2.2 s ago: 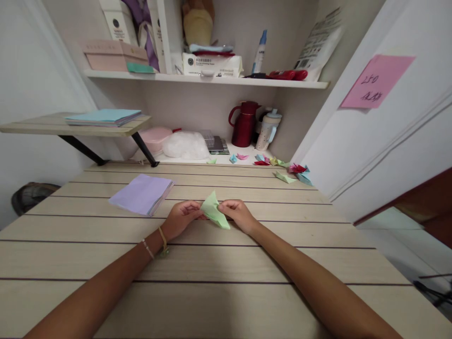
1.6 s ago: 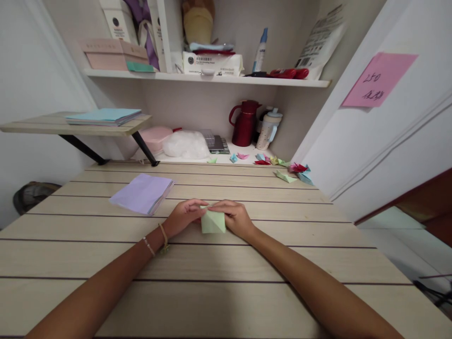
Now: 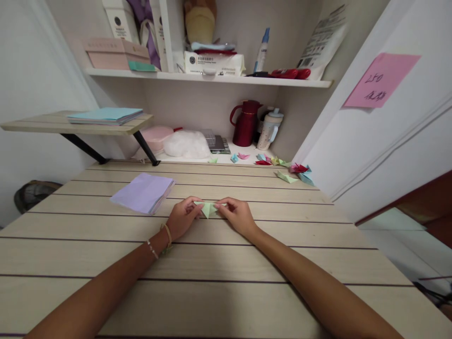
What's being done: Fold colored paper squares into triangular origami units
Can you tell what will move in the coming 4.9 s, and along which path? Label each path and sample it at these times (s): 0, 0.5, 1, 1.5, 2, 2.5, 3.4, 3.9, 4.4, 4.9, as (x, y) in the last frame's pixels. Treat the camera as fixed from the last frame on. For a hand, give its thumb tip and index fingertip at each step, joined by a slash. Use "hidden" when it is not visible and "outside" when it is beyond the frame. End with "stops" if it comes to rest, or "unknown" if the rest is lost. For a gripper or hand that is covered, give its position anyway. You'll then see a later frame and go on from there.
left hand: (204, 207)/(204, 204) (208, 212)/(208, 218) (206, 210)/(207, 219) (206, 211)/(208, 218) (210, 215)/(210, 202) (206, 211)/(208, 199) (204, 209)/(205, 210) (206, 212)/(203, 206) (206, 215)/(205, 207) (205, 211)/(208, 206)

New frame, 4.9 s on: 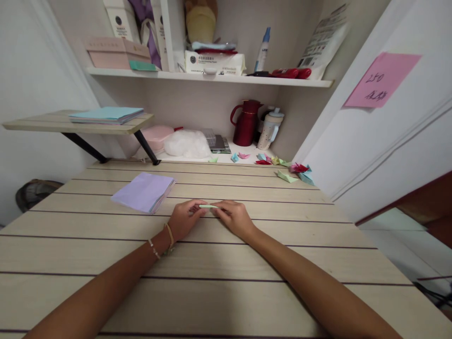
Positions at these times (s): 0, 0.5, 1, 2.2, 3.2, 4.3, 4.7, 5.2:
light green origami paper: (208, 206) (208, 209) (213, 211) (209, 210) (206, 214) (208, 207) (207, 209) (214, 193)
left hand: (206, 210)/(208, 206) (206, 212)/(208, 212) (210, 217)/(209, 205) (207, 212)/(211, 209) (202, 205)/(202, 206) (208, 214)/(204, 208) (207, 210)/(203, 211) (195, 203)/(192, 190)
right hand: (215, 211)/(209, 208) (215, 212)/(210, 213) (216, 215)/(213, 209) (214, 213)/(211, 210) (214, 212)/(212, 212) (210, 216)/(210, 212) (212, 216)/(211, 211) (227, 201)/(223, 197)

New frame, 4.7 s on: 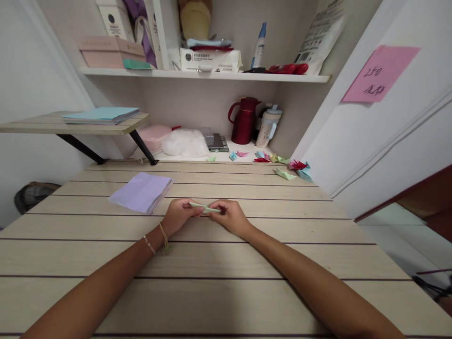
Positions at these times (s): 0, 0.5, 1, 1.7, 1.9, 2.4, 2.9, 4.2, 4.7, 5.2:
light green origami paper: (204, 208) (211, 192) (291, 166) (285, 164) (289, 169) stops
purple origami paper: (140, 191) (140, 191) (138, 186) (139, 180) (165, 170) (219, 201) (201, 189) (207, 200) (204, 195) (204, 194)
left hand: (204, 210)/(201, 210) (192, 202)/(189, 189) (164, 192)/(162, 189) (155, 189)/(150, 195) (159, 185)/(161, 177) (192, 202)/(194, 200) (195, 207)/(191, 203) (199, 206)/(197, 196) (200, 207)/(195, 189) (197, 204)/(193, 190)
right hand: (209, 215)/(209, 210) (224, 199)/(220, 196) (301, 174)/(300, 172) (292, 168)/(290, 163) (246, 175)/(250, 160) (220, 207)/(219, 194) (220, 202)/(220, 196) (209, 217)/(206, 193) (212, 209)/(209, 196) (219, 201)/(212, 198)

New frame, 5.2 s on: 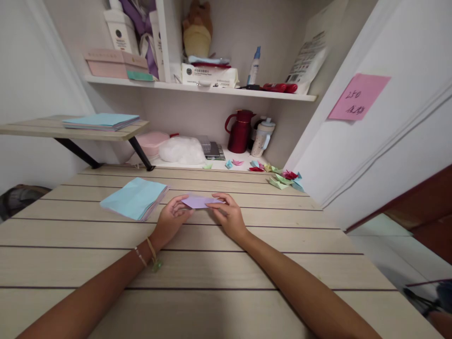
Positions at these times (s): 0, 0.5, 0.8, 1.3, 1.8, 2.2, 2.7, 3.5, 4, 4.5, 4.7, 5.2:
purple origami paper: (200, 202) (193, 210) (201, 202) (200, 206) (200, 210) (206, 214) (203, 215) (200, 222) (204, 217) (201, 212) (201, 211) (206, 211)
left hand: (193, 212)/(189, 198) (191, 211)/(181, 199) (195, 211)/(196, 206) (192, 210)/(189, 203) (194, 213)/(188, 200) (197, 214)/(197, 212) (195, 213)/(194, 212) (196, 214)/(193, 205) (197, 217)/(196, 212) (198, 222)/(196, 208) (196, 215)/(195, 207) (198, 219)/(198, 211)
right hand: (214, 209)/(207, 206) (207, 223)/(199, 223) (210, 219)/(202, 217) (208, 219)/(203, 214) (207, 213)/(204, 209) (206, 214)/(208, 215) (209, 210)/(204, 213) (209, 220)/(202, 215) (212, 209)/(213, 203) (209, 216)/(206, 205) (211, 211)/(209, 199) (213, 208)/(214, 195)

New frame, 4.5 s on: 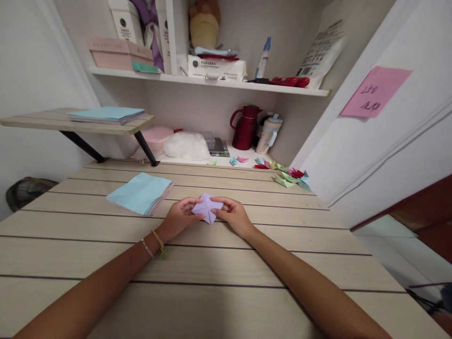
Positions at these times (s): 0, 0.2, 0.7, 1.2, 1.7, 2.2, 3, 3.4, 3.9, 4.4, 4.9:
left hand: (204, 218)/(202, 204) (202, 211)/(200, 203) (204, 215)/(204, 207) (202, 210)/(201, 206) (207, 222)/(201, 193) (208, 230)/(208, 214) (200, 208)/(199, 205) (202, 212)/(203, 211) (204, 216)/(205, 215) (205, 219)/(205, 217) (205, 221)/(205, 218)
right hand: (215, 213)/(211, 201) (217, 207)/(214, 195) (219, 205)/(220, 191) (213, 214)/(210, 202) (214, 212)/(212, 204) (211, 218)/(209, 208) (209, 218)/(207, 207) (213, 213)/(207, 209) (211, 213)/(206, 214) (210, 218)/(206, 209) (210, 217)/(206, 213)

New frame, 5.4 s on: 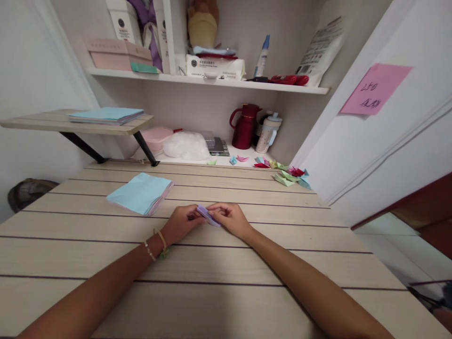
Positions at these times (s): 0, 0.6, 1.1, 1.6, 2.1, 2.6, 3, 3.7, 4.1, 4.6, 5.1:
left hand: (206, 220)/(205, 219) (204, 213)/(205, 208) (202, 216)/(203, 209) (204, 216)/(202, 208) (202, 212)/(204, 210) (203, 212)/(203, 211) (201, 212)/(207, 206) (208, 220)/(206, 208) (203, 212)/(204, 208) (203, 212)/(206, 215) (202, 212)/(205, 214)

